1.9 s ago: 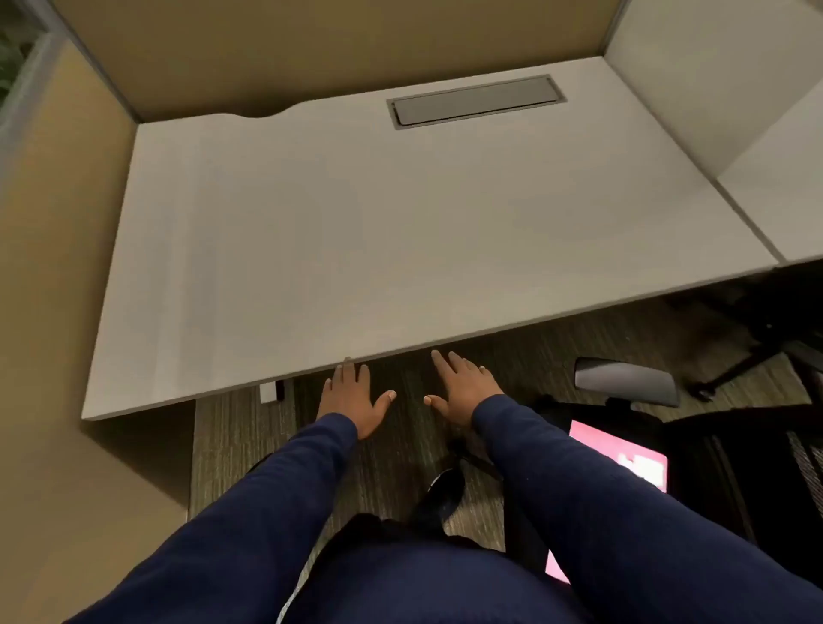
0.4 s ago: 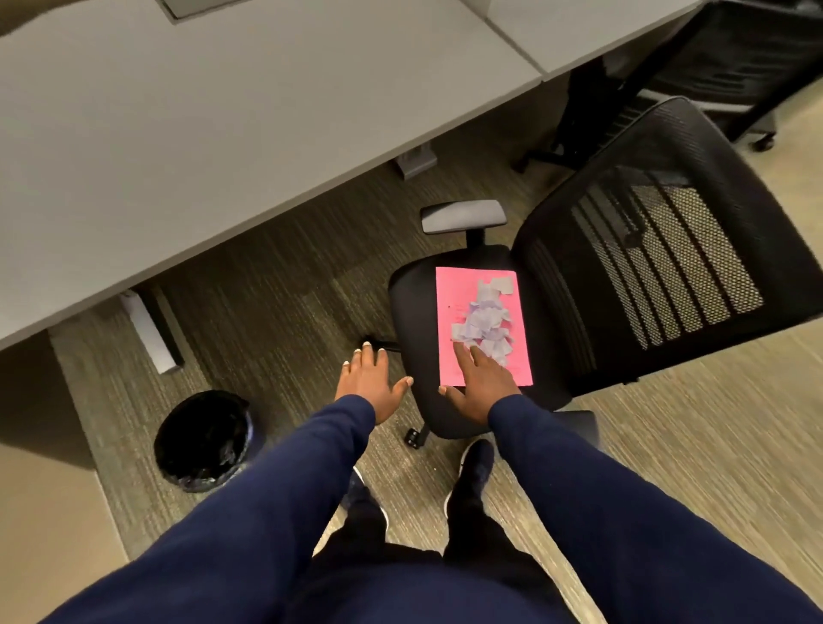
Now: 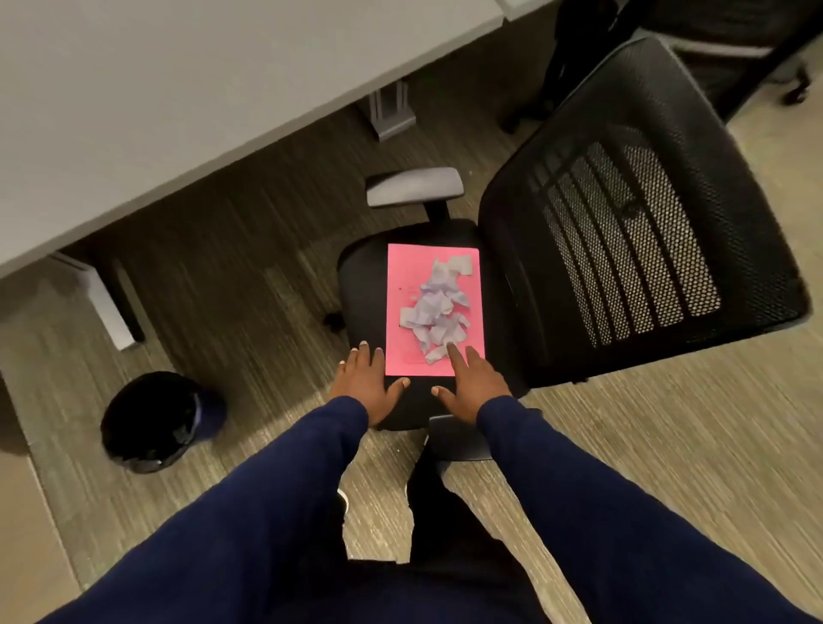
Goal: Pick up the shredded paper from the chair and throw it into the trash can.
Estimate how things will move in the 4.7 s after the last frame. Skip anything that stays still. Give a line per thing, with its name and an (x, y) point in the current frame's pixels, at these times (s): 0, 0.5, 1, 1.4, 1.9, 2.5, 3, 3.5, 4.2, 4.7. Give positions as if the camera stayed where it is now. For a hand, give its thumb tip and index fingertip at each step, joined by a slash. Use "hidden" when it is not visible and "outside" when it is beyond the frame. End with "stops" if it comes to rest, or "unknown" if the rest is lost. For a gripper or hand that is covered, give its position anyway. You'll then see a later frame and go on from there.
white paper scraps: hidden hidden hidden (422, 347) (421, 348) (400, 340) (284, 347) (152, 420) (142, 440) (128, 436)
white paper scraps: hidden hidden hidden (447, 344) (460, 346) (448, 343) (336, 342) (181, 383) (164, 420) (160, 428)
left hand: (404, 378)/(376, 346) (436, 368)/(426, 339) (425, 346)/(431, 321) (411, 354)/(426, 326) (414, 352)/(423, 343) (403, 343)/(396, 344) (283, 347)/(291, 350) (150, 421)/(162, 419) (144, 431)/(152, 435) (121, 432)/(136, 435)
right hand: (433, 388)/(452, 343) (448, 370)/(461, 334) (437, 353)/(444, 325) (451, 349)/(449, 338) (463, 347)/(463, 340) (448, 338)/(448, 335) (338, 344)/(337, 343) (188, 386)/(184, 386) (163, 421)/(169, 419) (145, 410)/(163, 411)

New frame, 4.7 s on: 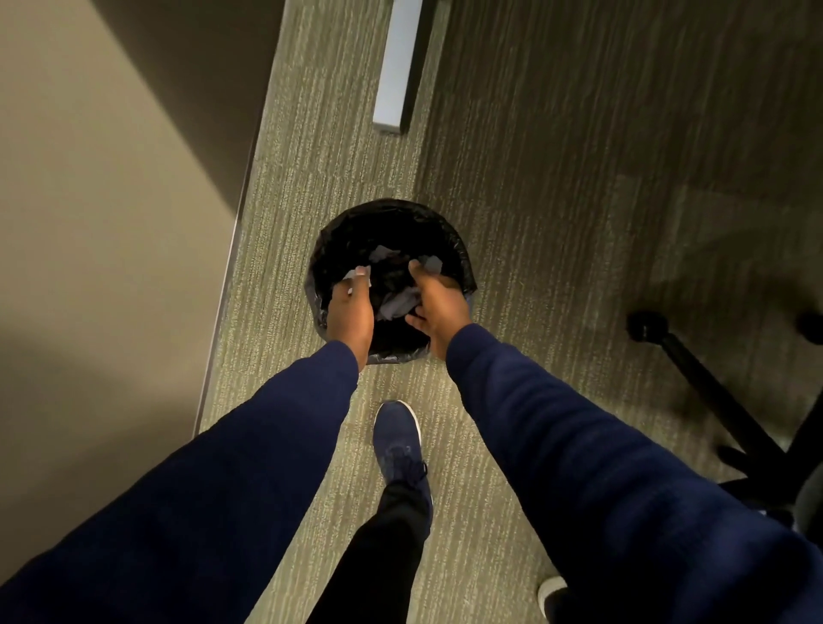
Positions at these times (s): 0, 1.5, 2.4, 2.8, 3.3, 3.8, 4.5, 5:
white paper scraps: hidden outside outside outside outside outside outside (591, 375)
white paper scraps: hidden outside outside outside outside outside outside (665, 415)
left hand: (359, 268)/(359, 276) outside outside outside outside outside outside (619, 393)/(646, 373)
right hand: (410, 263)/(415, 275) outside outside outside outside outside outside (709, 405)/(707, 398)

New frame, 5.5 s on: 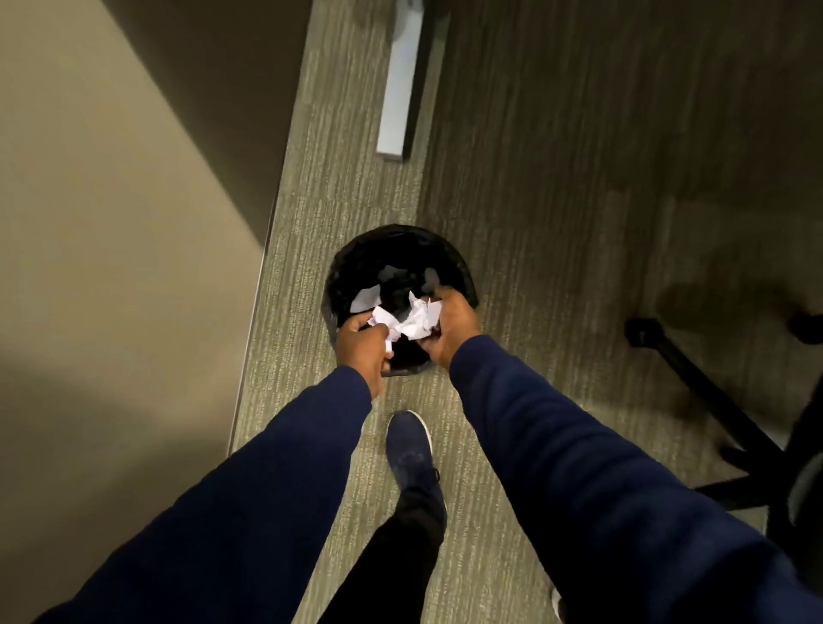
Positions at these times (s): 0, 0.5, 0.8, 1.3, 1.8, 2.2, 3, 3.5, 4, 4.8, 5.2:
white paper scraps: (385, 324) (371, 296) stops
white paper scraps: (420, 316) (399, 277) stops
white paper scraps: hidden hidden hidden hidden hidden outside outside outside outside outside (713, 396)
left hand: (383, 331)/(382, 315) (369, 317)/(365, 311) (389, 318)/(395, 313) (606, 357)/(622, 357) outside outside outside outside outside outside (734, 415)/(767, 417)
right hand: (425, 288)/(411, 299) (427, 281)/(406, 294) (447, 291)/(429, 306) (687, 367)/(671, 368) outside outside outside outside outside outside outside

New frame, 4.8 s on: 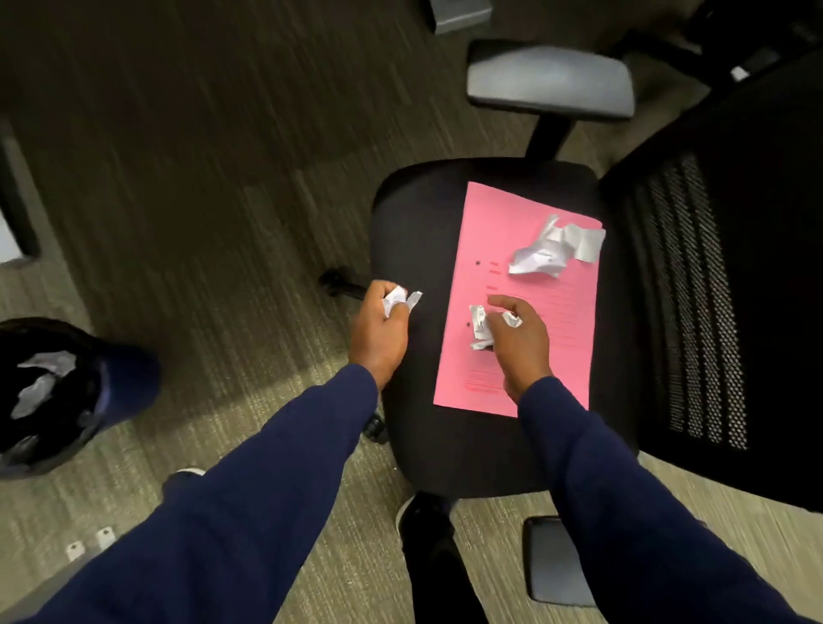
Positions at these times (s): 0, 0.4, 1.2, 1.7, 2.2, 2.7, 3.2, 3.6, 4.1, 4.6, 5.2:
white paper scraps: (400, 301) (229, 324) (15, 415) (18, 407) stops
white paper scraps: (489, 325) (299, 313) outside outside hidden hidden hidden hidden hidden hidden hidden
white paper scraps: (539, 255) (539, 255) (539, 255) (539, 255) (539, 255) (539, 255) (539, 255) (543, 241) (530, 267) (482, 301) (253, 340)
white paper scraps: (584, 242) (584, 242) (584, 242) (584, 242) (584, 242) (584, 242) (584, 242) (580, 228) (553, 274) (535, 303) (315, 294)
left hand: (400, 304)/(402, 300) (205, 335)/(212, 324) outside outside outside/(11, 378) (293, 279)/(302, 275) (526, 264)/(520, 240) (548, 264)/(550, 217) (515, 269)/(518, 264) (469, 292)/(472, 277) (197, 326)/(202, 324)
right hand: (493, 319)/(489, 301) (300, 305)/(288, 297) outside outside (43, 342)/(43, 353) (340, 286)/(336, 285) (554, 297)/(561, 286) (555, 270)/(571, 215) (568, 288)/(560, 271) (536, 307)/(529, 299) (310, 303)/(299, 291)

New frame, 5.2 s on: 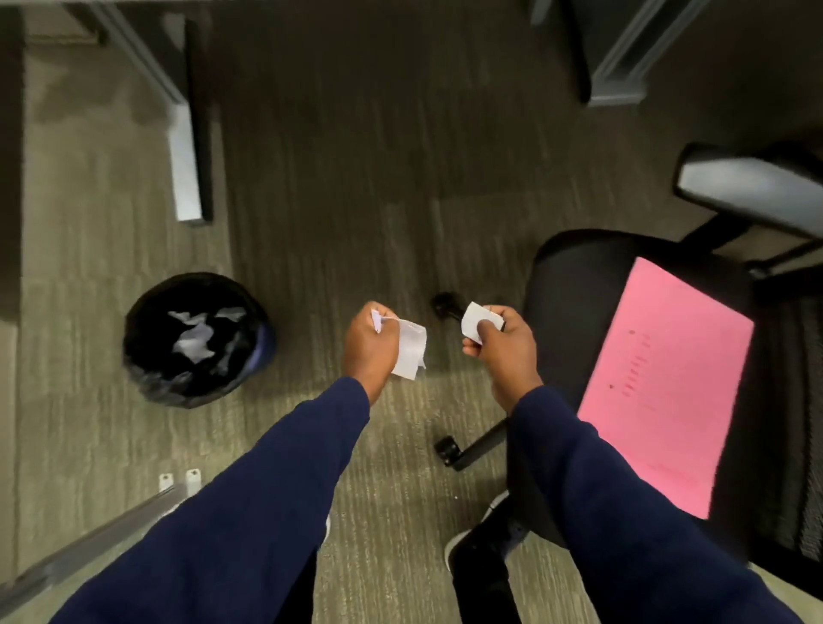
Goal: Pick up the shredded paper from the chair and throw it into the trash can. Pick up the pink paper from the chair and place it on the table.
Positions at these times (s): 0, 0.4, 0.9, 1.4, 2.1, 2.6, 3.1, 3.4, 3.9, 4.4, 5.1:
pink paper folder: (669, 383) (669, 383) (669, 383) (669, 383) (669, 383) (669, 383) (660, 380) (693, 388) (698, 341) (543, 135) hidden
white paper scraps: (404, 345) (267, 349) (190, 347) (180, 356) (180, 356) (180, 356) (180, 356) (180, 356) (180, 356) hidden hidden
white paper scraps: (481, 322) (314, 314) (214, 331) (197, 358) (197, 358) hidden hidden hidden hidden hidden hidden
left hand: (387, 325)/(395, 325) (208, 322)/(215, 333) (124, 330)/(139, 340) (101, 326)/(126, 335) (313, 282)/(321, 292) (572, 318)/(562, 325) (620, 368)/(623, 354) (644, 374)/(675, 351) (610, 320)/(637, 291) (359, 128)/(361, 54) unknown
right hand: (485, 329)/(478, 317) (306, 316)/(295, 307) (199, 333)/(203, 324) (190, 336)/(193, 328) (377, 304)/(382, 292) (625, 346)/(641, 330) (678, 415)/(714, 417) (726, 411)/(743, 433) (751, 377)/(736, 382) (662, 183)/(638, 202) unknown

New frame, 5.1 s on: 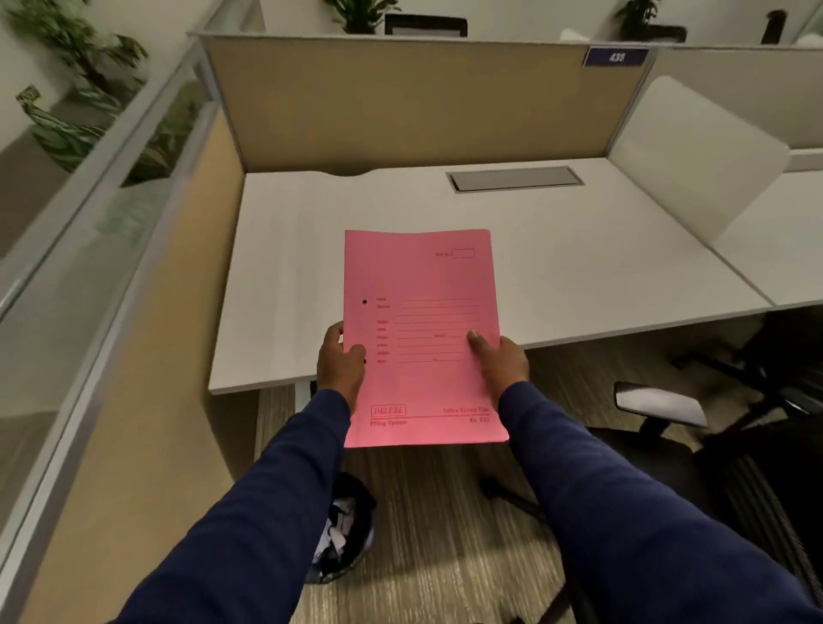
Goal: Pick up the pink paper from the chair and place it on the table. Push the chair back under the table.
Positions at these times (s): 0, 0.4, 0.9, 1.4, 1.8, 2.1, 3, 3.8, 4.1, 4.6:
pink paper folder: (422, 335) (422, 299) (448, 251) (431, 230) (418, 222) (413, 217) (406, 193) stops
left hand: (357, 351)/(357, 327) (363, 309)/(361, 290) (400, 262)/(398, 246) (392, 235)/(387, 227) (391, 227)/(373, 215) (403, 226)/(385, 205) (394, 209)/(377, 187) (418, 285)/(392, 266) (443, 311)/(413, 288) (469, 352)/(433, 321)
right hand: (473, 332)/(474, 343) (469, 291)/(470, 307) (489, 240)/(489, 257) (467, 220)/(469, 231) (444, 218)/(458, 208) (426, 221)/(438, 207) (423, 206)/(437, 191) (455, 279)/(469, 261) (477, 300)/(492, 277) (497, 340)/(513, 308)

